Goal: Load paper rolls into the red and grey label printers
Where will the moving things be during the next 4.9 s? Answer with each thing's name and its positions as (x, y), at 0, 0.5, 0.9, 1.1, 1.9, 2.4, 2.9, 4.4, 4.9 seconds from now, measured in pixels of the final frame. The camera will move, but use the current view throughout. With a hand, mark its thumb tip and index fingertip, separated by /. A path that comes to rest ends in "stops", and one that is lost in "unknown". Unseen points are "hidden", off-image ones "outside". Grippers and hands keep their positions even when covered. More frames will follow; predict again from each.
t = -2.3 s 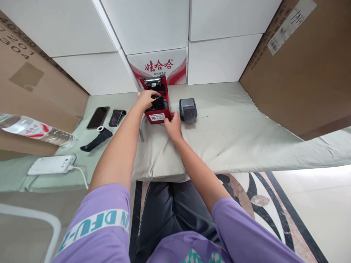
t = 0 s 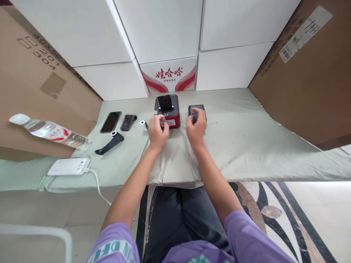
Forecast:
grey label printer: (197, 113) (195, 118) (189, 141) stops
black paper roll with white core: hidden hidden hidden hidden hidden (189, 138) (188, 137) (134, 145) (130, 139)
left hand: (165, 122)/(166, 115) (182, 132)/(188, 123) (176, 151)/(181, 137) (176, 153)/(180, 141) (170, 151)/(173, 143) stops
right hand: (192, 116)/(192, 109) (189, 126)/(200, 109) (182, 149)/(195, 131) (182, 152)/(198, 133) (205, 144)/(197, 140) (195, 130)/(192, 128) (191, 134)/(190, 133) (131, 135)/(127, 133) (117, 136)/(109, 133)

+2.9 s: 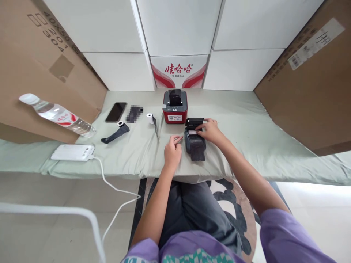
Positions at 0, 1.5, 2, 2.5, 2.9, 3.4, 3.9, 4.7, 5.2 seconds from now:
black paper roll with white core: (122, 128) (122, 128) (120, 128) (176, 126) (189, 127) (191, 128) (192, 129) (193, 126) (191, 128)
black paper roll with white core: (194, 134) (142, 137) (139, 130) stops
right hand: (196, 131)/(195, 130) (138, 127)/(134, 125) (124, 127)/(116, 124) (181, 134)/(177, 120) (192, 124)/(189, 119) (193, 128)/(192, 124) (193, 128)/(189, 121) (194, 130)/(194, 120) (194, 130)/(193, 123)

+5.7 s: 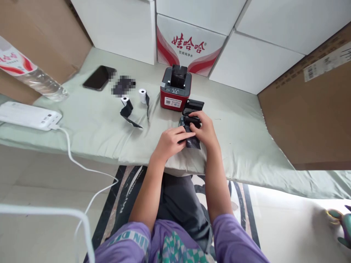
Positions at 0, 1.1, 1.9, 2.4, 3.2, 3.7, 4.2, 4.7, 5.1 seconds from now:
left hand: (184, 137)/(194, 134) (189, 141)/(195, 140) (179, 128)/(184, 123) (179, 128)/(183, 125) (176, 128)/(184, 123) (178, 128)/(183, 122) (184, 123)/(184, 116) (184, 126)/(186, 116) (184, 127)/(186, 115)
right hand: (193, 125)/(188, 118) (206, 113)/(203, 109) (198, 117)/(196, 114) (200, 121)/(196, 114) (198, 120)/(196, 114) (198, 120)/(196, 113) (199, 124)/(195, 114) (200, 129)/(194, 112) (199, 132)/(194, 113)

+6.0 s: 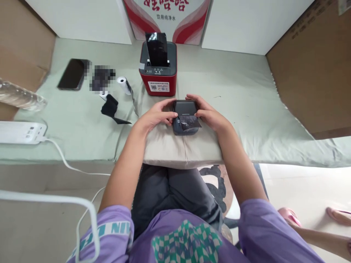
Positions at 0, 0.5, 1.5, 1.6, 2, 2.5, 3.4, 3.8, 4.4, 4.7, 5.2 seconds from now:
left hand: (178, 115)/(178, 99) (179, 115)/(179, 99) (176, 110)/(176, 101) (172, 106)/(174, 106) (171, 109)/(172, 114) (172, 114)/(169, 119) (171, 115)/(170, 119) (171, 115)/(170, 118) (176, 113)/(171, 117) stops

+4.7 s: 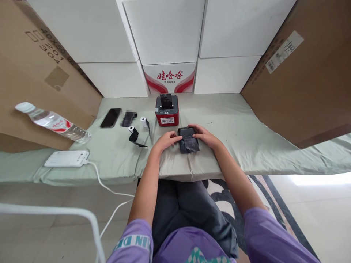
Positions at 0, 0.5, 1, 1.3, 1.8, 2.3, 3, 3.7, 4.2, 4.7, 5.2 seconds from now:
left hand: (182, 137)/(176, 140) (180, 137)/(176, 140) (176, 139)/(176, 140) (177, 139)/(175, 139) (178, 138)/(176, 140) (181, 137)/(176, 136) (177, 138)/(177, 137) (176, 138)/(176, 136) (177, 138)/(177, 137) (177, 138)/(177, 137) (182, 137)/(181, 128)

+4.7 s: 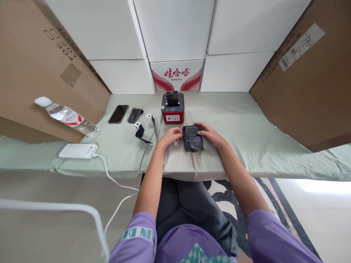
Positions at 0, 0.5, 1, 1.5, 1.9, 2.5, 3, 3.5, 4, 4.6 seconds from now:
grey label printer: (192, 138) (193, 138) (192, 138) (192, 138) (192, 138) (201, 115) stops
left hand: (182, 136)/(181, 135) (187, 134)/(186, 125) (182, 135)/(185, 126) (181, 136)/(184, 127) (181, 135)/(183, 128) (194, 118)/(196, 111) (193, 120)/(193, 113) (193, 120)/(192, 112) (190, 122)/(191, 112) (189, 121)/(192, 117)
right hand: (197, 133)/(193, 124) (198, 133)/(193, 124) (197, 133)/(193, 124) (197, 132)/(193, 124) (192, 153)/(199, 136) (196, 120)/(206, 109) (194, 123)/(204, 112) (194, 123)/(202, 113) (193, 124)/(205, 110) (192, 122)/(209, 110)

